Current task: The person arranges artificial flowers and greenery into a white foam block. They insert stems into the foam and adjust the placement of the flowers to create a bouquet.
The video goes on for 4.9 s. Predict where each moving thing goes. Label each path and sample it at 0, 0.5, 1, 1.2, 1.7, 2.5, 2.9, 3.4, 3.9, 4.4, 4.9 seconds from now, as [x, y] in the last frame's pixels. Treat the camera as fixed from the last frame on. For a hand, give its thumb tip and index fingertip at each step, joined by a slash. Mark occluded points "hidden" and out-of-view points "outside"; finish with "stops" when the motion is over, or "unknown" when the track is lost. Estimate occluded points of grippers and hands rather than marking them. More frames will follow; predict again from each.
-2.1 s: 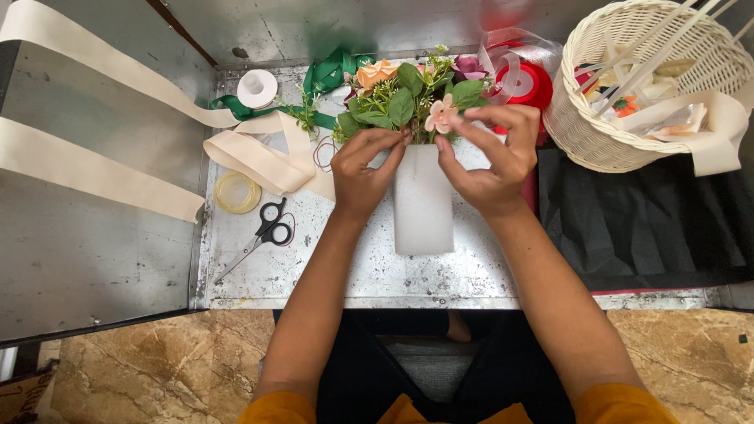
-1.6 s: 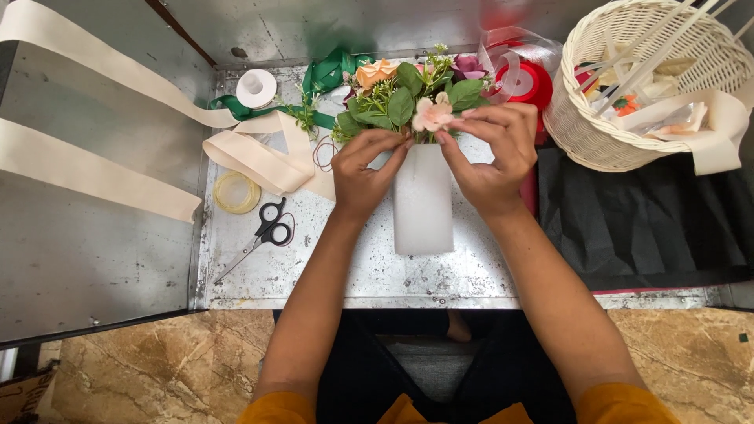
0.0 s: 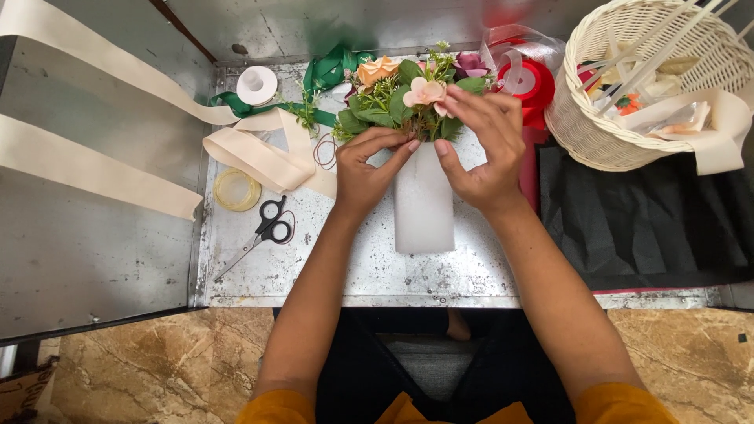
pale pink blossom sprig: [425, 105] [412, 106] [465, 109] [475, 105] [401, 130] [448, 155] [454, 187] [453, 141] [460, 106] [445, 92] [442, 90]
left hand: [415, 143]/[411, 137] [413, 146]/[408, 137] [421, 150]/[407, 124] [418, 147]/[407, 125] [403, 141]/[400, 138] [323, 137]/[391, 113] [330, 134]/[396, 122] [416, 161]/[415, 133] [426, 160]/[422, 148] [425, 157]/[421, 145] [423, 153]/[421, 140]
right hand: [434, 141]/[444, 100] [430, 143]/[435, 108] [431, 128]/[446, 129] [436, 114]/[449, 118] [416, 140]/[421, 126] [440, 152]/[450, 148] [423, 167]/[434, 153] [430, 159]/[435, 158] [423, 140]/[429, 135] [422, 132]/[429, 117] [429, 129]/[436, 120]

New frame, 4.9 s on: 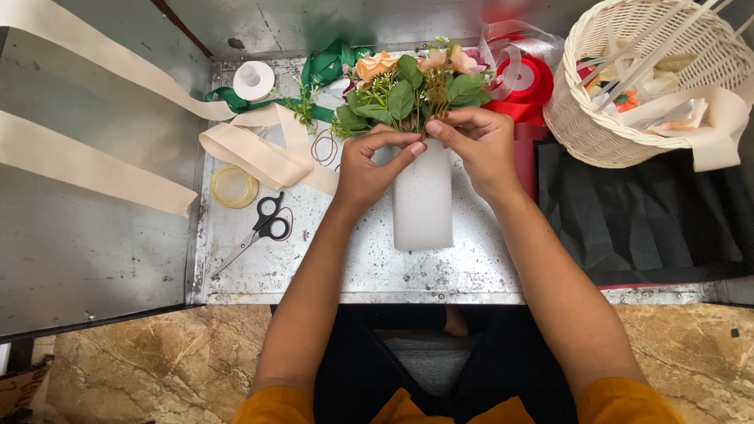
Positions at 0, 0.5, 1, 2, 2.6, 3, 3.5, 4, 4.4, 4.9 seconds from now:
right hand: [428, 125]/[435, 115] [433, 118]/[441, 109] [435, 118]/[442, 107] [430, 124]/[437, 109] [432, 120]/[439, 106] [428, 127]/[436, 105] [431, 123]/[437, 107] [431, 123]/[438, 105] [432, 121]/[438, 105] [429, 120]/[443, 81]

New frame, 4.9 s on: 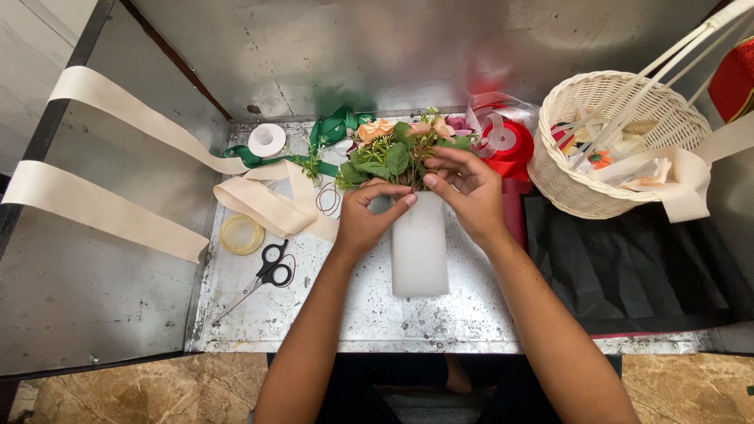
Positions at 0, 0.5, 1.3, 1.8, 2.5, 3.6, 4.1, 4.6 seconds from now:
pale pink blossom sprig: [424, 145] [394, 155] [411, 153] [426, 153] [432, 157] [430, 152] [429, 150] [445, 165]
right hand: [422, 177]/[434, 145] [408, 197]/[412, 183] [416, 187]/[422, 164] [431, 176]/[445, 149] [427, 178]/[438, 167] [429, 177]/[433, 168] [430, 173]/[437, 164] [408, 196]/[414, 183]

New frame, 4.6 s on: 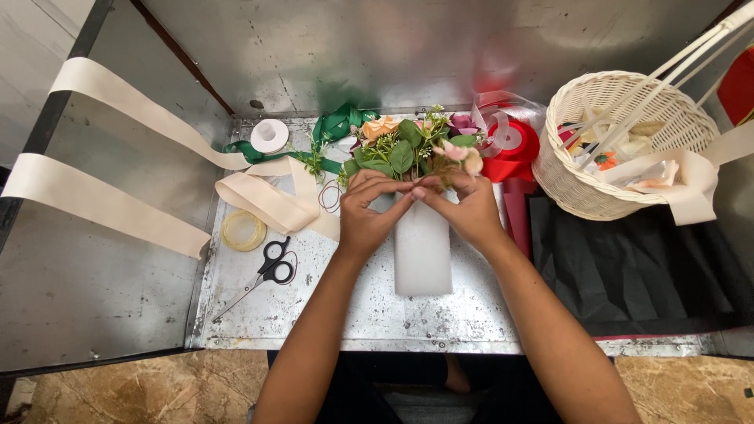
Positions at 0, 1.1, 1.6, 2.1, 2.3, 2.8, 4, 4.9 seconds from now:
pale pink blossom sprig: [452, 164] [402, 169] [399, 171] [398, 171] [396, 172] [400, 169] [395, 166] [390, 167]
left hand: [412, 193]/[410, 184] [393, 178]/[392, 173] [384, 170]/[385, 155] [385, 173]/[386, 166] [369, 175]/[358, 161] [395, 176]/[390, 173] [399, 178]/[386, 166] [396, 176]/[385, 162]
right hand: [414, 194]/[420, 181] [414, 214]/[409, 205] [412, 216]/[407, 207] [411, 217]/[408, 208] [413, 215]/[409, 208] [413, 215]/[409, 204] stops

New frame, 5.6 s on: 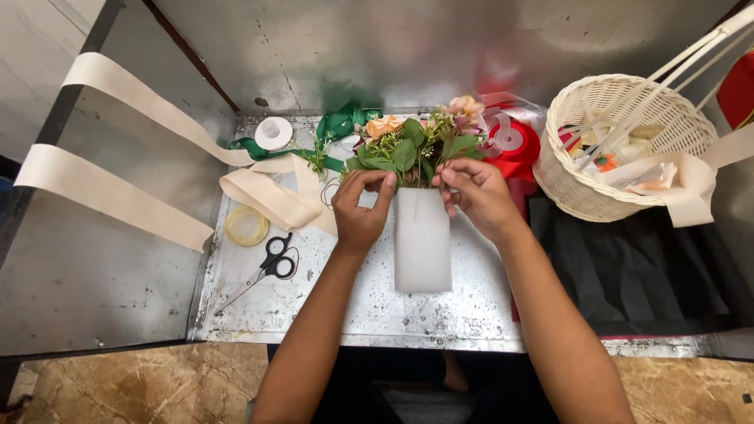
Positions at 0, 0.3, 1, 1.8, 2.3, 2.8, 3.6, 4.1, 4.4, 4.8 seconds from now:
pale pink blossom sprig: [458, 128] [477, 127] [527, 128] [510, 125] [513, 147] [519, 150] [474, 146] [437, 172] [439, 177] [436, 178]
white foam block with bouquet: [421, 212] [421, 212] [433, 203] [418, 179] [426, 185] [429, 194] [429, 200] stops
green sprig with white buds: [319, 159] [319, 159] [319, 159] [319, 159] [319, 159] [319, 159] [319, 159] [317, 153] [321, 157] [310, 127]
left hand: [392, 174]/[392, 176] [403, 175]/[389, 199] [423, 194]/[409, 190] [405, 187]/[392, 160] [412, 195]/[398, 170] [418, 196]/[406, 181] [422, 196]/[410, 191] [326, 163]/[321, 176] [324, 179]/[320, 181] [316, 155]/[313, 154]
right hand: [444, 172]/[438, 168] [451, 163]/[450, 157] [474, 161]/[474, 155] [473, 166]/[472, 156] [466, 176]/[465, 169] [462, 171]/[465, 163] [445, 179]/[449, 172] [434, 205]/[432, 197] [437, 208]/[437, 205] [440, 187]/[447, 189]

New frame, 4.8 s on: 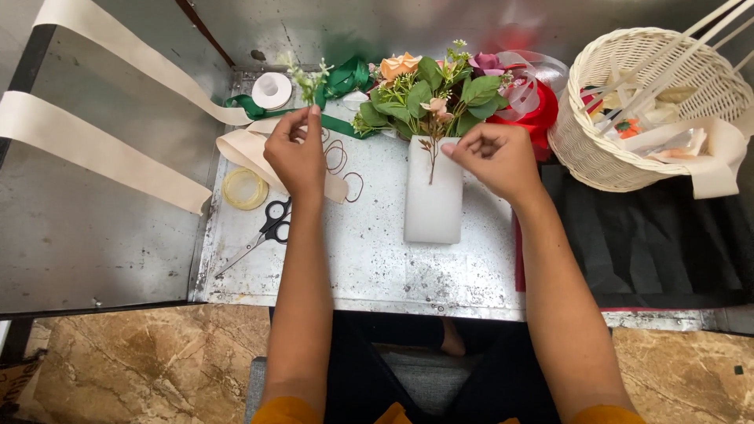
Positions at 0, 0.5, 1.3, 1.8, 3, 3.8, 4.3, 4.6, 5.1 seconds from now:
green sprig with white buds: [309, 81] [437, 110] [425, 132] [420, 123] [427, 123] [451, 120] [434, 114] [431, 115] [428, 111]
left hand: [314, 111]/[311, 110] [439, 147]/[432, 138] [437, 153]/[431, 147] [426, 143]/[428, 139] [429, 146]/[427, 142] [430, 144]/[430, 135] [430, 144]/[420, 126] [424, 139]/[423, 133] [419, 134]/[420, 129]
right hand: [447, 149]/[454, 151] [480, 126]/[475, 131] [453, 141]/[459, 130] [443, 149]/[444, 137] [445, 146]/[445, 140] [441, 146]/[442, 131] [439, 150]/[443, 138] [434, 151]/[438, 137] [434, 148]/[437, 134]

